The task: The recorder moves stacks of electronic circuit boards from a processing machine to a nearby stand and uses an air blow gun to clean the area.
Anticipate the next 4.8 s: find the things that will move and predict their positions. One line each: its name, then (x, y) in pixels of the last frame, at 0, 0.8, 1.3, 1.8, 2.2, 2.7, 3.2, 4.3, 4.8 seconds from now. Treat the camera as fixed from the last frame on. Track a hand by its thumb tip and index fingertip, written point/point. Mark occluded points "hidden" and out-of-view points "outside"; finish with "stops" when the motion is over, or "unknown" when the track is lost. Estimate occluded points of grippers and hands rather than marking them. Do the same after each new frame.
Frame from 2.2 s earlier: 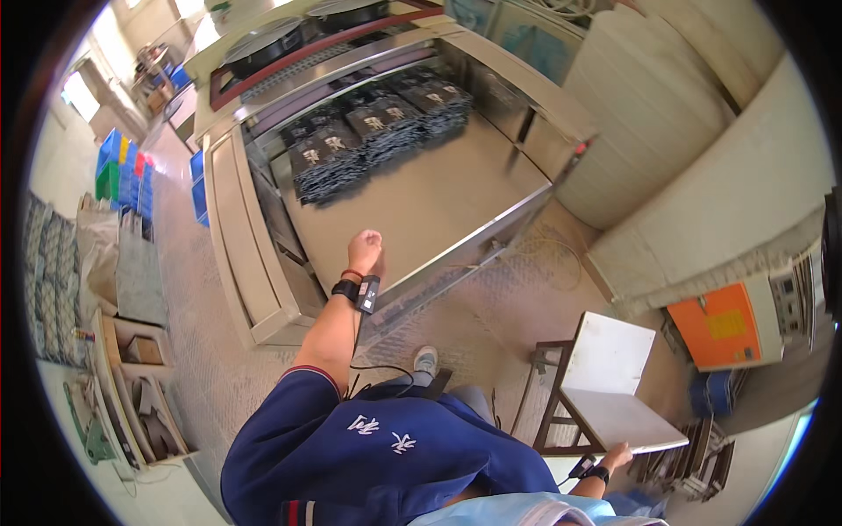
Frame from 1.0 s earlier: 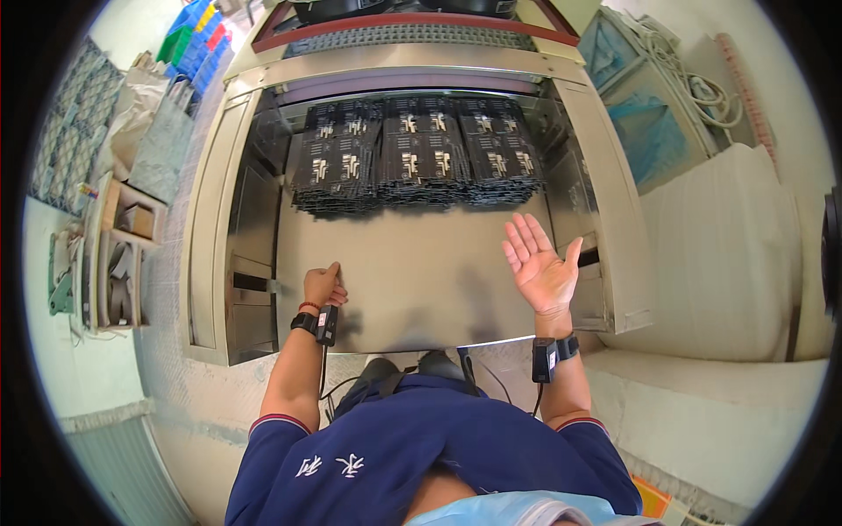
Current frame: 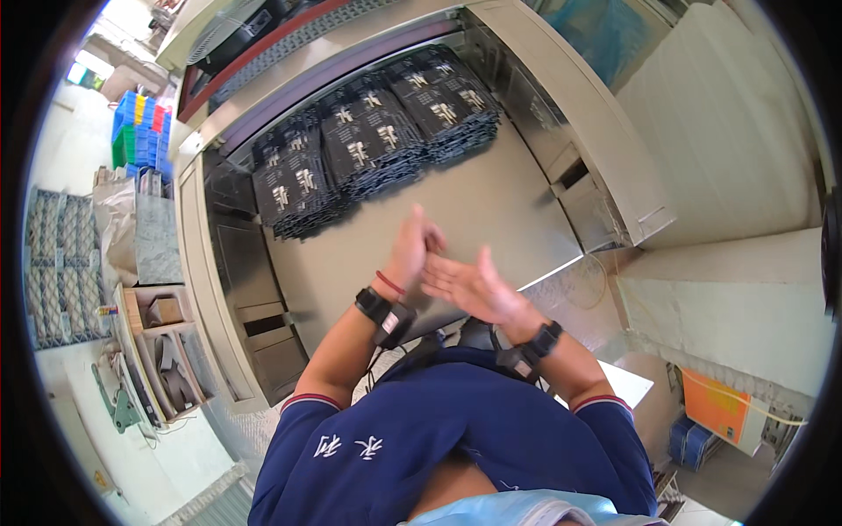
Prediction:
left hand: (428, 219)/(431, 243) (369, 229)/(432, 210) (384, 224)/(414, 213) (446, 245)/(446, 233) (402, 237)/(416, 251) (332, 231)/(346, 235) (340, 246)/(345, 242) (369, 256)/(374, 257) (372, 268)/(377, 267)
right hand: (485, 244)/(424, 256) (412, 223)/(409, 200) (429, 207)/(393, 224) (415, 250)/(403, 254) (418, 254)/(406, 245) (429, 207)/(433, 207) (503, 122)/(510, 110) (476, 138)/(468, 157) (469, 133)/(468, 149)

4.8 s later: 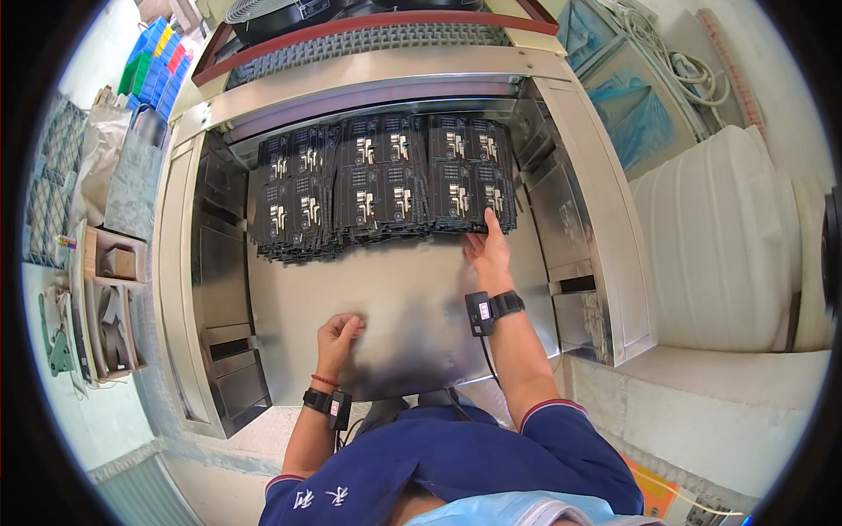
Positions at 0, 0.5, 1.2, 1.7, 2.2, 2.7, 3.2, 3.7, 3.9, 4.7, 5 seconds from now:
stack of black circuit boards: (471, 174) (488, 218) (492, 250) (495, 315) (491, 320) (478, 305) (440, 339) (442, 348) stops
left hand: (354, 319)/(359, 318) (352, 319)/(356, 319) (397, 302)/(397, 301) (420, 264)/(436, 277) (422, 292)/(402, 307) (390, 288)/(381, 279) (361, 317)/(381, 292) (367, 331)/(383, 296) (358, 317)/(369, 298) (369, 342)/(375, 309) (371, 340)/(376, 309)
right hand: (489, 210)/(479, 222) (513, 259)/(503, 256) (517, 299)/(514, 286) (529, 364)/(524, 342) (528, 363)/(532, 338) (514, 353)/(519, 317) (492, 383)/(492, 336) (474, 405)/(510, 333) (475, 398)/(498, 337) (501, 365)/(500, 335) (512, 371)/(500, 339)

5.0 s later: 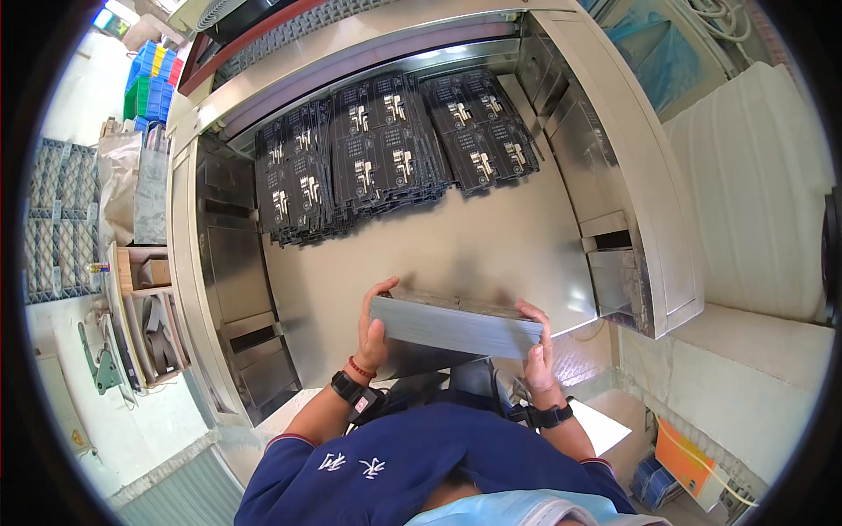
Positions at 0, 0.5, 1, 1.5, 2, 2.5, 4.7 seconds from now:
stack of black circuit boards: (455, 322) (457, 325) (456, 328) (487, 402) (483, 471) (494, 478) (520, 518)
left hand: (380, 319)/(388, 284) (395, 349)/(390, 288) (385, 344)/(385, 296) (431, 279)/(430, 281) (469, 339)/(461, 357) (464, 346)/(460, 363) (472, 457)/(470, 454)
right hand: (538, 346)/(526, 308) (509, 375)/(534, 299) (501, 343)/(510, 309) (484, 396)/(499, 372) (463, 438)/(480, 424) (463, 451)/(487, 441) (531, 491)/(537, 488)

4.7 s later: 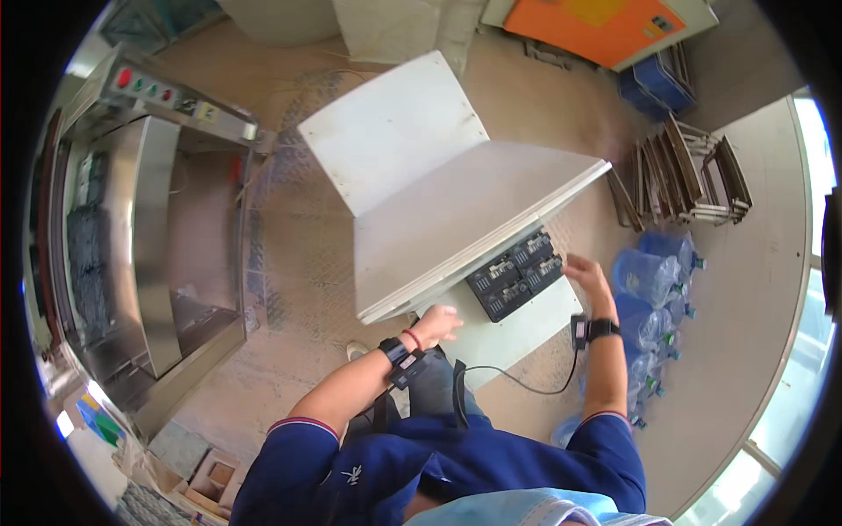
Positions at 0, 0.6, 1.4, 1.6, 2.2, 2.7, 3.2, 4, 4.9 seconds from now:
left hand: (462, 323)/(461, 320) (342, 337)/(354, 327) (123, 275)/(136, 259) (137, 254)/(154, 238) (156, 266)/(170, 257) (248, 345)/(256, 334) (232, 396)/(233, 389) (298, 355)/(302, 349) (194, 337)/(183, 334)
right hand: (563, 270)/(568, 257) (453, 387)/(446, 366) (430, 387)/(423, 350) unknown

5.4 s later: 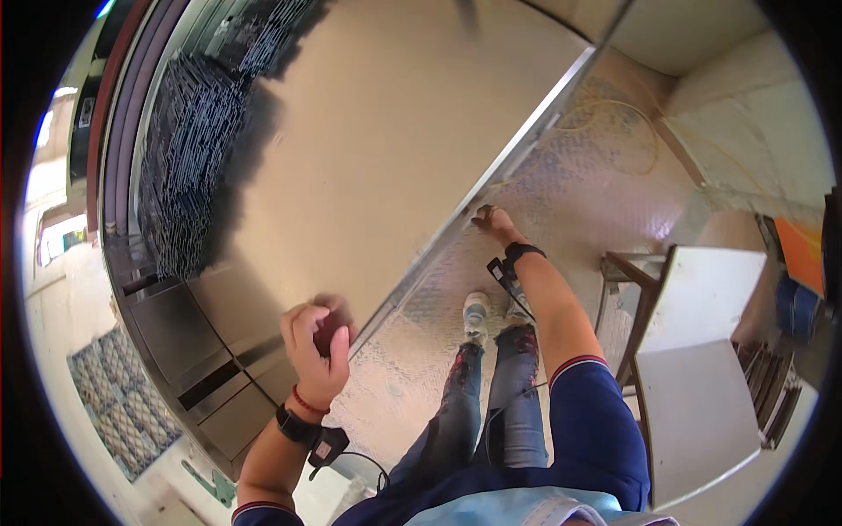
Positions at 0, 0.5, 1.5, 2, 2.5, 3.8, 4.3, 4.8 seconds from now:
orange air blow gun with hose: hidden hidden (470, 290) (500, 395) (603, 506) (644, 399) (646, 410) (628, 398)
left hand: (336, 329)/(324, 312) (354, 348)/(332, 329) (358, 323)/(346, 307) (477, 456)/(496, 447) outside (695, 473)/(708, 444) (695, 473)/(700, 447) (694, 470)/(700, 443)
right hand: (472, 221)/(477, 213) (484, 205)/(485, 197) (447, 378)/(445, 367) (454, 497)/(453, 484) outside (632, 444)/(633, 441) (636, 449)/(645, 449) (618, 432)/(619, 429)

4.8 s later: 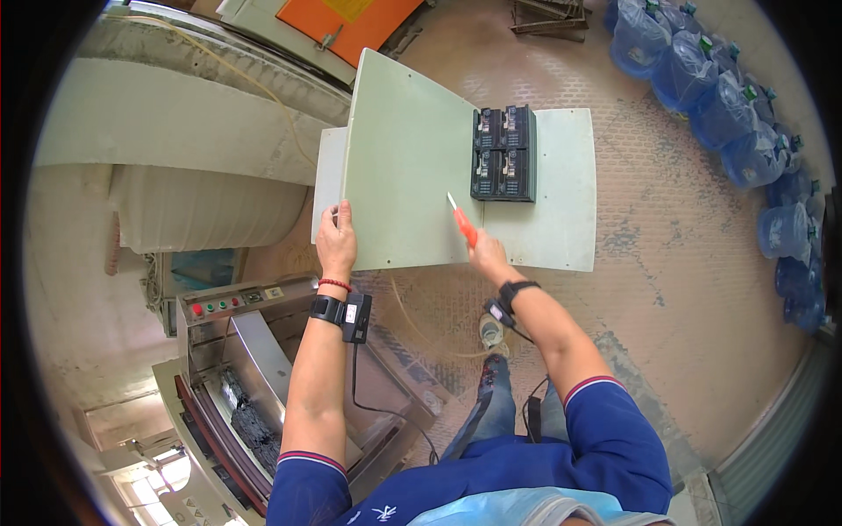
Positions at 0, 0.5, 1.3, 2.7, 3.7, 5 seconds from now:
orange air blow gun with hose: (464, 226) (421, 226) (403, 191) (408, 223) (559, 260) (500, 298)
left hand: (346, 202)/(339, 209) (339, 201)/(338, 208) (338, 202)/(339, 208) (344, 201)/(343, 212) (339, 201)/(340, 211) (309, 244)/(323, 234)
right hand: (469, 244)/(476, 239) (429, 240)/(432, 221) (408, 212)/(418, 208) (412, 244)/(414, 236) (542, 271)/(540, 278) (491, 312)/(495, 316)

